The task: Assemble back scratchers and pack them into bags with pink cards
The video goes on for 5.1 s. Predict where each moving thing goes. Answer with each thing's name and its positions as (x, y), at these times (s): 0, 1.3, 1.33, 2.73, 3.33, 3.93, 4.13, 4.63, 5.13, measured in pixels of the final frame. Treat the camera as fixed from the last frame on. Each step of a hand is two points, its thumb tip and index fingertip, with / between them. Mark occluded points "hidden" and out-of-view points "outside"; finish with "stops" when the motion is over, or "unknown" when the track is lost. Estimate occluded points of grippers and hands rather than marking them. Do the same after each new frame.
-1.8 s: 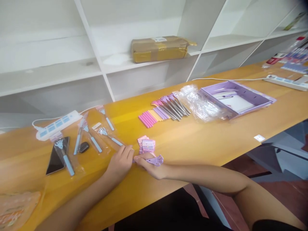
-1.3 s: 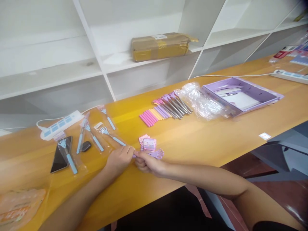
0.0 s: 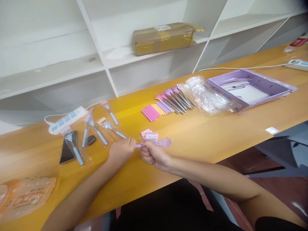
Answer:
purple-headed metal back scratcher: (155, 144) (212, 96) (212, 92) (178, 95) (183, 98) stops
purple handle sleeve: (136, 146) (132, 147) (132, 147) (136, 156) (141, 154) (143, 158) (148, 137) (168, 105) (167, 105)
left hand: (129, 142)/(129, 147) (132, 147)/(131, 153) (132, 146)/(132, 153) (134, 153)/(133, 158) (142, 147)/(146, 155) (142, 150)/(147, 158) (141, 147)/(150, 155) stops
right hand: (139, 142)/(149, 149) (209, 92)/(218, 100) (205, 90)/(217, 98) (171, 101)/(170, 102) (143, 169)/(134, 143) (146, 168)/(133, 145) (153, 145)/(142, 126) (167, 114)/(155, 101) (167, 114)/(155, 102)

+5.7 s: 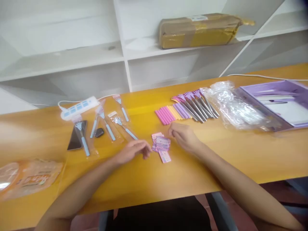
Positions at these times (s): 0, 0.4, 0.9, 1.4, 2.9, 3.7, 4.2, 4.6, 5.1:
blue-headed metal back scratcher: (97, 117) (101, 119) (108, 120) (116, 122) (140, 167) (135, 167) (138, 165) stops
blue handle sleeve: (93, 129) (97, 131) (102, 135) (110, 139) (127, 178) (121, 174) stops
clear plastic bag: (95, 122) (99, 123) (106, 124) (114, 126) (138, 170) stops
pink label card: (101, 105) (107, 102) (115, 98) (125, 92) (160, 142) (171, 135) (165, 142) stops
left hand: (145, 141)/(149, 151) (100, 118)/(97, 115) (97, 122)/(95, 117) (118, 123)/(121, 122) (156, 158)/(158, 145) (153, 162)/(158, 154) stops
right hand: (176, 131)/(173, 137) (184, 132)/(186, 137) (182, 124)/(179, 124) (193, 122)/(193, 126) (164, 140)/(162, 132) (171, 129)/(171, 134) (174, 134)/(167, 137) (215, 108)/(221, 102) (236, 101)/(238, 95)

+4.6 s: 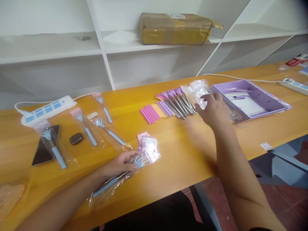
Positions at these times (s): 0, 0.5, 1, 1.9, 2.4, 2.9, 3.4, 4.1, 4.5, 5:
blue-headed metal back scratcher: (123, 175) (122, 175) (123, 174) (140, 159) (141, 157) (140, 152) (151, 186) (150, 192) (151, 193) (174, 212)
blue handle sleeve: (105, 187) (104, 188) (105, 187) (132, 166) (132, 166) (132, 166) (139, 180) (138, 179) (137, 179) (122, 162)
clear plastic bag: (120, 178) (120, 178) (120, 177) (184, 106) (234, 82) (218, 102) (212, 108) stops
left hand: (140, 167)/(144, 158) (140, 168)/(143, 158) (139, 165)/(143, 155) (140, 171)/(142, 173) (141, 172)/(142, 172) (139, 162)/(142, 168) (140, 174)/(143, 174) (139, 166)/(134, 174) (137, 165)/(132, 173) (124, 153)/(121, 160)
right hand: (193, 106)/(197, 100) (208, 99)/(209, 94) (200, 95)/(198, 100) (168, 130)/(166, 132) (241, 71)/(237, 71) (227, 85)/(228, 82) (145, 196)/(147, 190) (139, 178)/(149, 189) (140, 178)/(148, 191) (171, 197)/(177, 214)

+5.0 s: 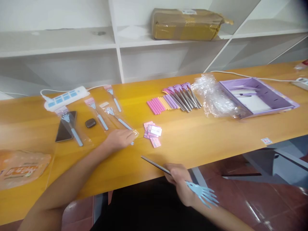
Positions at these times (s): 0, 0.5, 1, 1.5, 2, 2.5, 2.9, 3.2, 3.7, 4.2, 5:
blue-headed metal back scratcher: (174, 175) (220, 131) (211, 91) (198, 89) (193, 93) stops
blue handle sleeve: (131, 142) (133, 145) (133, 144) (133, 144) (132, 144) (133, 144) (132, 142) (134, 139) (135, 143) (173, 94) (174, 100)
left hand: (132, 135)/(129, 141) (132, 138)/(131, 144) (132, 138)/(131, 144) (133, 137)/(131, 144) (131, 137)/(131, 144) (132, 137)/(131, 144) (130, 139)/(131, 142) (138, 136)/(138, 135) (137, 130)/(139, 132) (139, 133)/(147, 141) (140, 132)/(147, 140)
right hand: (172, 167)/(176, 182) (203, 137)/(218, 146) (214, 90)/(217, 85) (196, 89)/(198, 85) (193, 93)/(193, 91) (194, 92)/(194, 91) (200, 86)/(199, 85) (154, 128)/(151, 111) (137, 154)/(129, 131) (174, 106)/(167, 83) (176, 107)/(166, 89)

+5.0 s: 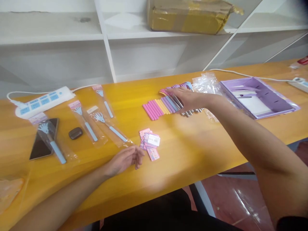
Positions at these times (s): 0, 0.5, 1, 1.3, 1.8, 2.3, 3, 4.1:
blue-headed metal back scratcher: (83, 120) (83, 120) (81, 123) (80, 126) (124, 167) (122, 168) (123, 169) (147, 147)
blue handle sleeve: (91, 132) (87, 137) (83, 144) (81, 148) (111, 189) (107, 188) (108, 189) (134, 163)
clear plastic bag: (86, 123) (86, 123) (82, 130) (78, 135) (122, 175) (120, 173) (121, 173) (148, 146)
pink label card: (75, 105) (75, 105) (78, 103) (80, 100) (147, 141) (142, 138) (142, 138) (152, 139)
left hand: (135, 148)/(143, 156) (109, 130)/(110, 129) unknown
right hand: (175, 112)/(163, 91) (164, 132)/(162, 136) (170, 123)/(166, 126) (168, 126)/(163, 126) (145, 146)/(141, 138) (144, 144)/(142, 134) (149, 134)/(147, 134) (167, 118)/(165, 128)

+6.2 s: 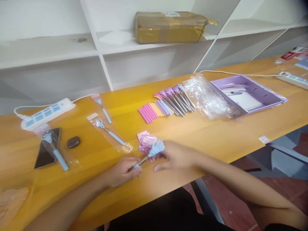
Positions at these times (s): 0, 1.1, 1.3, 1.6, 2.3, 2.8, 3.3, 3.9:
blue-headed metal back scratcher: (143, 160) (152, 184) (153, 183) (154, 184) (161, 195) (161, 195) (184, 131) (202, 81)
blue handle sleeve: (135, 167) (137, 175) (138, 174) (139, 174) (139, 178) (139, 181) (128, 174) (132, 171)
left hand: (142, 169)/(137, 176) (135, 163)/(133, 171) (134, 162)/(133, 170) (133, 162)/(133, 169) (136, 172)/(135, 179) (134, 169)/(133, 177) (123, 159)/(121, 170) (130, 161)/(128, 169)

